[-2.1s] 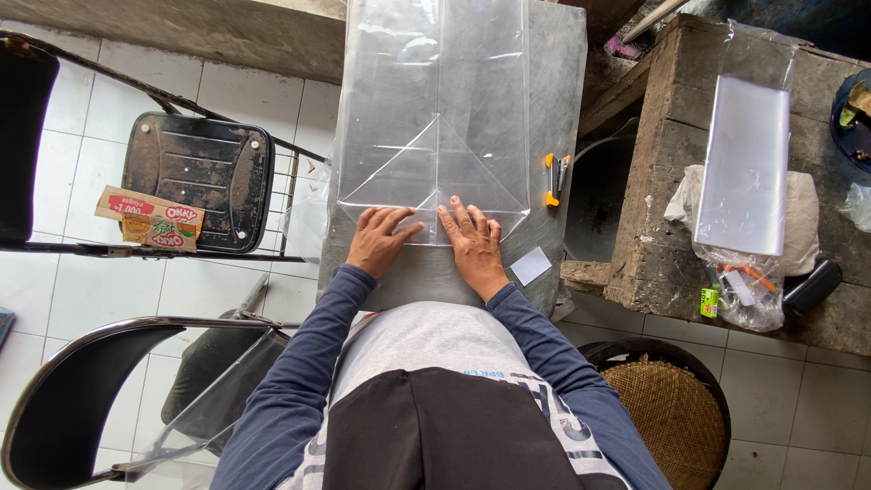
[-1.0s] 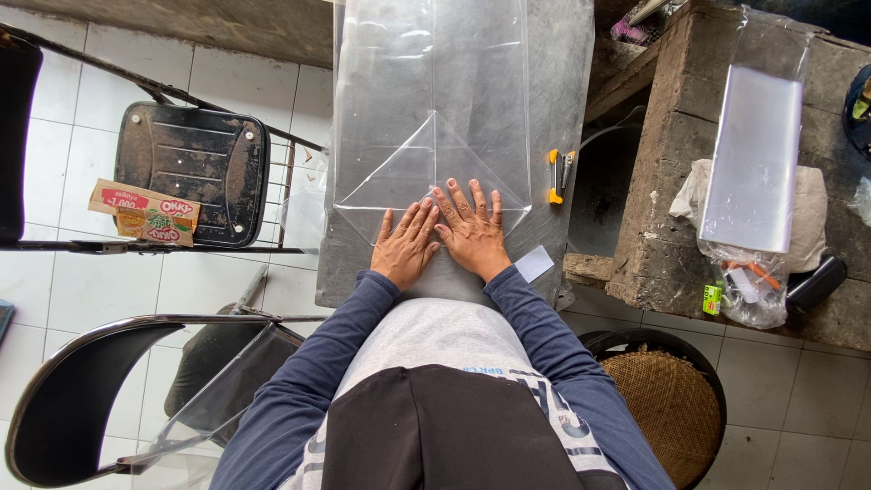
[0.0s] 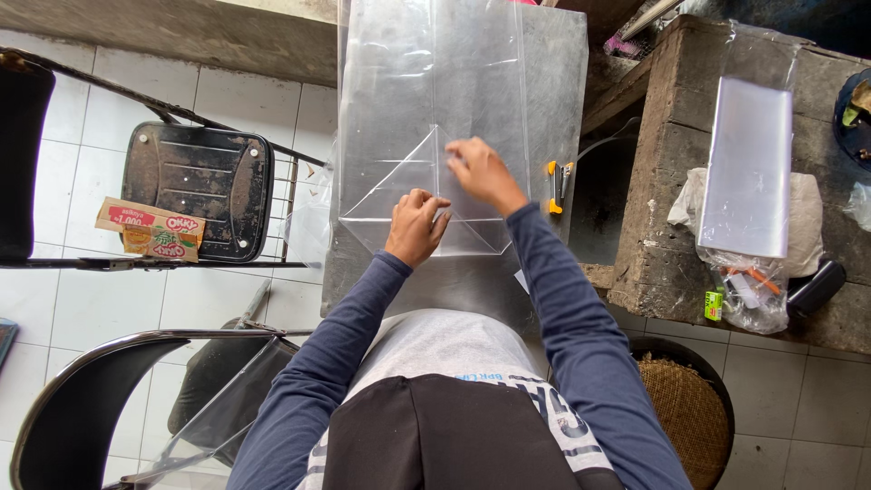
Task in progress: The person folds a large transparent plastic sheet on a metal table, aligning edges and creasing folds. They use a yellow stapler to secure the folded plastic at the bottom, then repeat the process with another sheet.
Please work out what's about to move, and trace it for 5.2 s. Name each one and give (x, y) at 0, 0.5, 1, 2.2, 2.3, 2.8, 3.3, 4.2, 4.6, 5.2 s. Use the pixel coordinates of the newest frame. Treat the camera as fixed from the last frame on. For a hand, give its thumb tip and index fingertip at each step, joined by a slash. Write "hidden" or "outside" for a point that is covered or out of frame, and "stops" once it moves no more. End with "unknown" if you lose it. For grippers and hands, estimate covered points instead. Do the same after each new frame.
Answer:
large transparent plastic sheet: (434, 136) (436, 134) (432, 133) (437, 135) (435, 135) (430, 133) (446, 141) (454, 143) stops
left hand: (448, 217)/(445, 208) (418, 175)/(443, 174) (425, 182)/(443, 186) (441, 249)/(441, 219) (443, 251)/(440, 218) (448, 252)/(442, 216) (440, 235)/(440, 213) (434, 226)/(429, 223) (447, 231)/(450, 230) (450, 238)/(432, 219)
right hand: (450, 163)/(449, 148) (441, 130)/(444, 126) (443, 227)/(443, 221) (469, 214)/(475, 202) (468, 202)/(478, 182) (453, 200)/(458, 178) (453, 215)/(478, 201) (454, 216)/(468, 194) (472, 206)/(495, 171) (454, 224)/(482, 178)

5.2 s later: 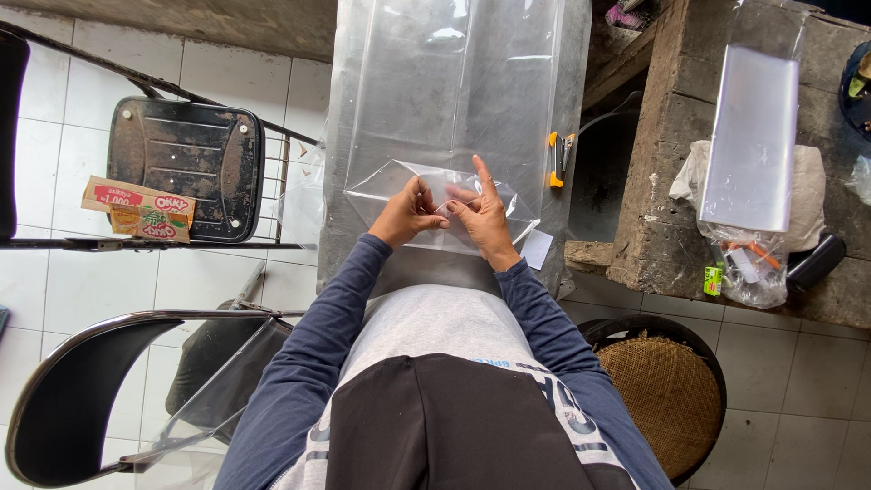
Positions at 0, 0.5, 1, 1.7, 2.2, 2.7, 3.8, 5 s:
yellow stapler: (559, 159) (559, 159) (559, 159) (559, 159) (558, 155) (587, 161) (461, 215) (461, 216)
left hand: (446, 219)/(428, 200) (435, 219)/(436, 220) (436, 221)/(438, 215) (441, 222)/(440, 218) (440, 222)/(439, 218) (442, 221)/(441, 217) stops
right hand: (450, 204)/(478, 158) (464, 192)/(464, 172) (457, 201)/(454, 182) (455, 204)/(457, 179) (547, 157)/(564, 137) (579, 154)/(580, 143) (461, 224)/(456, 215) (458, 221)/(456, 215)

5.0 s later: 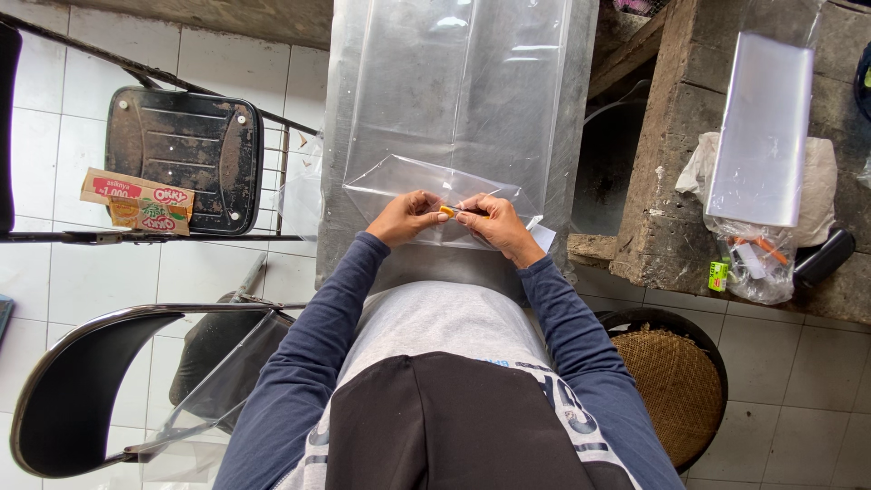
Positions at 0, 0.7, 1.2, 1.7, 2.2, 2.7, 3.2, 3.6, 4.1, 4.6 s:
yellow stapler: (461, 212) (450, 210) (456, 212) (471, 218) (470, 223) (475, 227) (473, 223) (501, 226) (531, 270) (499, 231)
left hand: (442, 216)/(443, 206) (421, 193)/(440, 199) (436, 213)/(439, 206) (441, 219)/(444, 214) (447, 231)/(450, 218) (444, 223)/(447, 220) stops
right hand: (459, 217)/(456, 211) (450, 215)/(447, 208) (448, 217)/(447, 210) (470, 225)/(465, 213) (468, 228)/(465, 220) (471, 236)/(468, 222) (469, 228)/(468, 222) (500, 233)/(497, 231) (533, 270)/(513, 259) (498, 234)/(494, 231)

